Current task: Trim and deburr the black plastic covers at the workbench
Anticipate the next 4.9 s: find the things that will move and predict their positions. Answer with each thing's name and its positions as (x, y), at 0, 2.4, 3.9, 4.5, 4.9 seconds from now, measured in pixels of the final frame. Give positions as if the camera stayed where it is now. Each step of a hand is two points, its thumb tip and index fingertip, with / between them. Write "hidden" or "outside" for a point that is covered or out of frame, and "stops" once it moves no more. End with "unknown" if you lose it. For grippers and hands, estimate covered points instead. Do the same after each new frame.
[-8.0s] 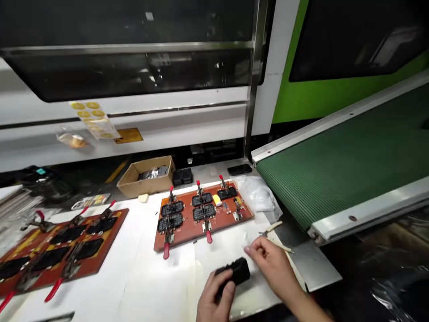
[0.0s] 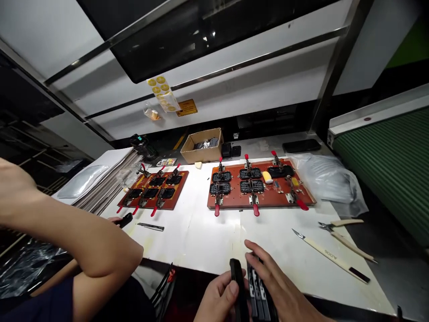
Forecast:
craft knife with cream handle: (328, 255) (313, 245) (285, 308) (297, 266) (298, 298)
black plastic cover: (238, 288) (190, 241) (263, 297) outside (273, 306)
stack of black plastic covers: (259, 291) (204, 226) stops
left hand: (237, 283)/(250, 277) (204, 240)/(192, 229) outside/(267, 274) outside/(285, 292) outside/(278, 280)
right hand: (253, 315)/(247, 257) (319, 250)/(306, 238) outside/(275, 299) (302, 275)/(287, 257) (297, 311)/(281, 303)

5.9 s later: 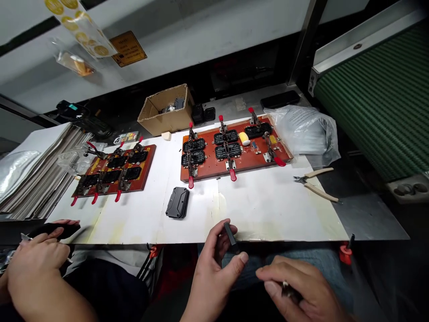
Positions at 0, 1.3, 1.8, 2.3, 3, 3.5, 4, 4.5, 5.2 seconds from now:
craft knife with cream handle: (288, 290) (264, 272) (274, 261) (293, 279) (297, 207) (265, 265) (264, 273) (260, 272) (291, 260)
black plastic cover: (231, 237) (243, 256) (253, 258) (258, 266) (284, 213) (288, 210) stops
black plastic cover: hidden hidden hidden hidden (177, 197) (230, 247) (241, 253) (239, 254) (251, 241)
left hand: (244, 250)/(227, 221) (253, 272)/(246, 235) (265, 276)/(250, 237) (246, 265)/(248, 260) (183, 201)/(169, 189) (229, 265)/(229, 228) (238, 274)/(244, 230) (238, 275)/(242, 231) (247, 255)/(228, 219)
right hand: (268, 284)/(258, 279) (273, 281)/(254, 263) (262, 270)/(264, 259) (270, 274)/(260, 274) (284, 212)/(283, 198) (274, 270)/(253, 255) (273, 279)/(250, 259) (271, 280)/(247, 259) (263, 257)/(264, 255)

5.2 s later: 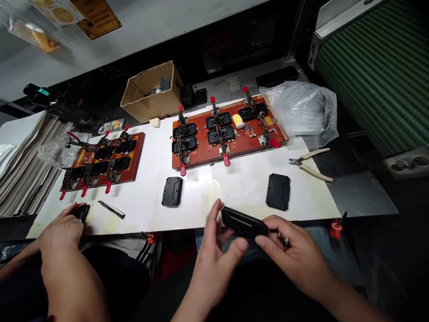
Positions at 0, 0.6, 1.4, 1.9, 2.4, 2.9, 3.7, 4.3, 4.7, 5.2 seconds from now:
craft knife with cream handle: (283, 240) (260, 248) (287, 194) (309, 202) (297, 208) (257, 247) (278, 222) (271, 226) (263, 249) (279, 204)
black plastic cover: (244, 224) (236, 235) (227, 207) (271, 189) stops
black plastic cover: hidden hidden hidden hidden (165, 194) (236, 229) (245, 240) (241, 233) (241, 234) (247, 245)
left hand: (240, 237)/(220, 204) (241, 251)/(239, 216) (236, 211)/(219, 195) (256, 206)/(245, 184) (172, 193)/(149, 184) (232, 250)/(239, 213) (253, 260)/(247, 219) (245, 246)/(242, 213) (247, 250)/(245, 215) (253, 258)/(250, 221)
right hand: (255, 239)/(257, 236) (271, 253)/(249, 238) (288, 197)/(278, 189) (308, 206)/(298, 195) (293, 213)/(283, 202) (264, 252)/(244, 238) (265, 234)/(257, 218) (272, 243)/(255, 217) (270, 256)/(251, 241) (281, 207)/(268, 197)

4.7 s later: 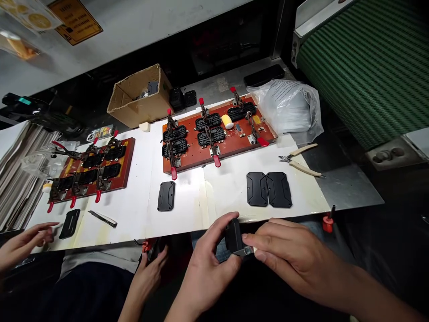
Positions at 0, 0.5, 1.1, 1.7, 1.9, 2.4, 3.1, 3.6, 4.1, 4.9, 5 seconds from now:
craft knife with cream handle: (253, 250) (269, 203) (280, 212) (307, 214) (316, 224) (252, 238) (243, 248) (259, 213) (279, 211) (278, 227) (273, 230)
black plastic cover: (233, 236) (239, 246) (251, 230) (240, 187) stops
black plastic cover: (166, 196) (166, 196) (166, 196) (166, 196) (169, 194) (214, 226) (226, 233) (237, 248) (243, 250) (241, 253) (232, 243)
left hand: (239, 252)/(236, 216) (245, 259)/(241, 222) (249, 245)/(257, 212) (244, 200)/(230, 179) (186, 194)/(167, 184) (212, 241)/(217, 209) (223, 252)/(232, 215) (238, 265)/(249, 228) (237, 268)/(249, 227) (238, 272)/(248, 224) (246, 266)/(240, 217)
right hand: (260, 257)/(241, 243) (271, 205)/(258, 196) (263, 205)/(273, 224) (292, 212)/(286, 209) (293, 219)/(297, 240) (258, 244)/(239, 231) (249, 254)/(230, 243) (261, 216)/(250, 207) (259, 208)/(262, 221) (256, 223)/(253, 218) (259, 235)/(250, 227)

